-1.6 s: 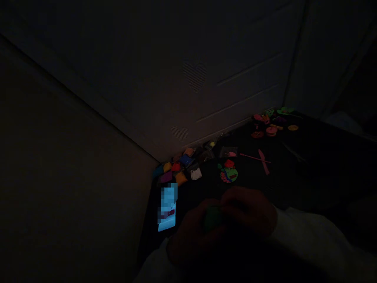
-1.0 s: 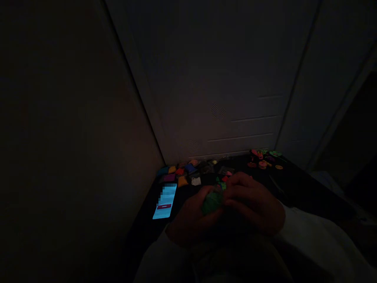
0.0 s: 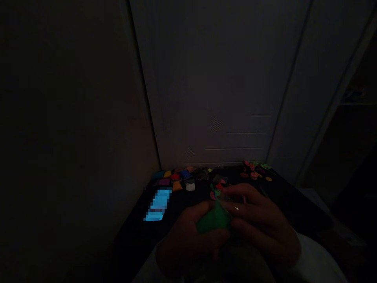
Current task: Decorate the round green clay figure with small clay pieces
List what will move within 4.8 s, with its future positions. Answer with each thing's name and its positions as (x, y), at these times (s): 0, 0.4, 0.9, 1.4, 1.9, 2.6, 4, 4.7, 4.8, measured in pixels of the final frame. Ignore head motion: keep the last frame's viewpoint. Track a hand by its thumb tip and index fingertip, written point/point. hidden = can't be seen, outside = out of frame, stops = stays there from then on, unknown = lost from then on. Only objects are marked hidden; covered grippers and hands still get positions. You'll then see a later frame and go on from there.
left hand: (227, 233)/(225, 211) (226, 231)/(225, 213) (223, 235)/(222, 218) (223, 233)/(222, 214) (222, 231)/(218, 210) (214, 223)/(210, 197) (209, 213)/(212, 209) (212, 217)/(215, 214) (212, 217)/(215, 213)
right hand: (236, 227)/(221, 205) (231, 224)/(218, 203) (231, 234)/(212, 218) (229, 231)/(215, 208) (229, 229)/(215, 214) (232, 234)/(221, 197) (234, 214)/(226, 210) (225, 217)/(218, 212) (224, 217)/(218, 212)

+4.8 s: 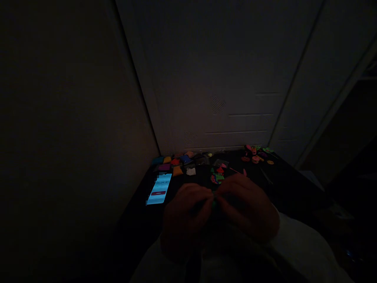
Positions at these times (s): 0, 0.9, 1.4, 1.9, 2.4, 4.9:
clear bag of green clay: (214, 205) (216, 206) (215, 209) (215, 206) (216, 206) (182, 132)
left hand: (210, 202)/(213, 198) (211, 203)/(212, 200) (207, 196)/(208, 198) (209, 202)/(211, 200) (212, 201)/(214, 201) (180, 132)/(176, 130)
right hand: (222, 201)/(216, 197) (223, 200)/(221, 198) (227, 201)/(224, 199) (227, 203)/(221, 198) (223, 202)/(221, 199) (223, 164)/(225, 162)

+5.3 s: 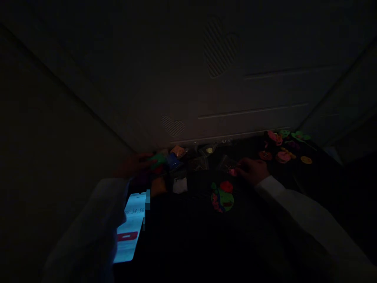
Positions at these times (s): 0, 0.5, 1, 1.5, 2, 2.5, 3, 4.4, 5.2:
clear bag of green clay: (151, 149) (158, 163) stops
clear bag of pale yellow clay: (209, 150) (209, 150) (206, 145) (204, 156) (209, 158) (210, 163) (215, 161) (215, 151) (210, 154)
right hand: (236, 169)/(238, 166) (240, 165)/(244, 166) (241, 165)/(244, 165) (241, 165)/(244, 164) (241, 165)/(244, 164) (241, 165)/(243, 162) (240, 165)/(243, 160) (222, 149)/(222, 140) (214, 157)/(213, 157)

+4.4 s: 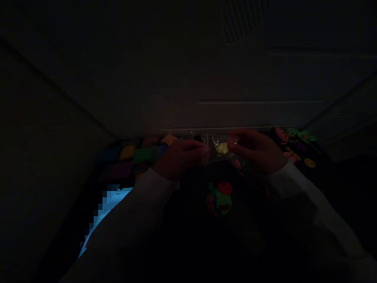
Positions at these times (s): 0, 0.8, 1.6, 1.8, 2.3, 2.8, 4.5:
clear bag of pale yellow clay: (220, 148) (212, 151) (213, 154) (212, 151) (216, 153) stops
left hand: (208, 150)/(209, 151) (214, 157)/(215, 157) (215, 159)/(216, 160) (213, 156)/(214, 158) (211, 149)/(208, 142) (210, 151)/(210, 147) (208, 150)/(206, 150)
right hand: (230, 147)/(229, 135) (218, 156)/(216, 154) (219, 155)/(218, 156) (219, 153)/(219, 154) (225, 152)/(229, 149) (228, 148)/(227, 146) (228, 154)/(221, 150)

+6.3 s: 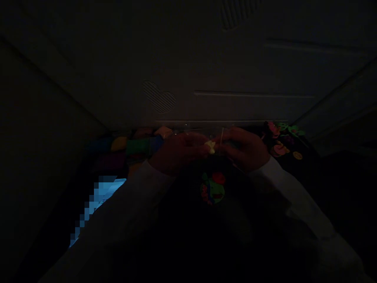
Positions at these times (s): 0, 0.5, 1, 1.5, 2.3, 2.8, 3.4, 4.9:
left hand: (211, 149)/(211, 144) (213, 151)/(212, 151) (211, 152)/(210, 152) (212, 154)/(212, 145) (208, 152)/(207, 151) (213, 156)/(211, 145) (212, 156)/(208, 148) (203, 143)/(204, 141)
right hand: (217, 147)/(214, 143) (217, 151)/(213, 148) (218, 149)/(213, 145) (220, 145)/(216, 143) (219, 152)/(213, 148) (221, 150)/(217, 148) (219, 156)/(215, 154) (225, 142)/(214, 132)

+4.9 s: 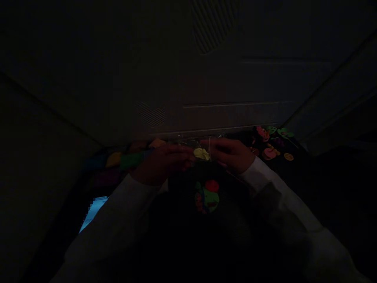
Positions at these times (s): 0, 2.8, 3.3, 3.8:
left hand: (191, 155)/(192, 152) (185, 144)/(190, 145) unknown
right hand: (211, 152)/(201, 143) (212, 149)/(201, 139) (209, 162)/(201, 154) (208, 155)/(201, 152)

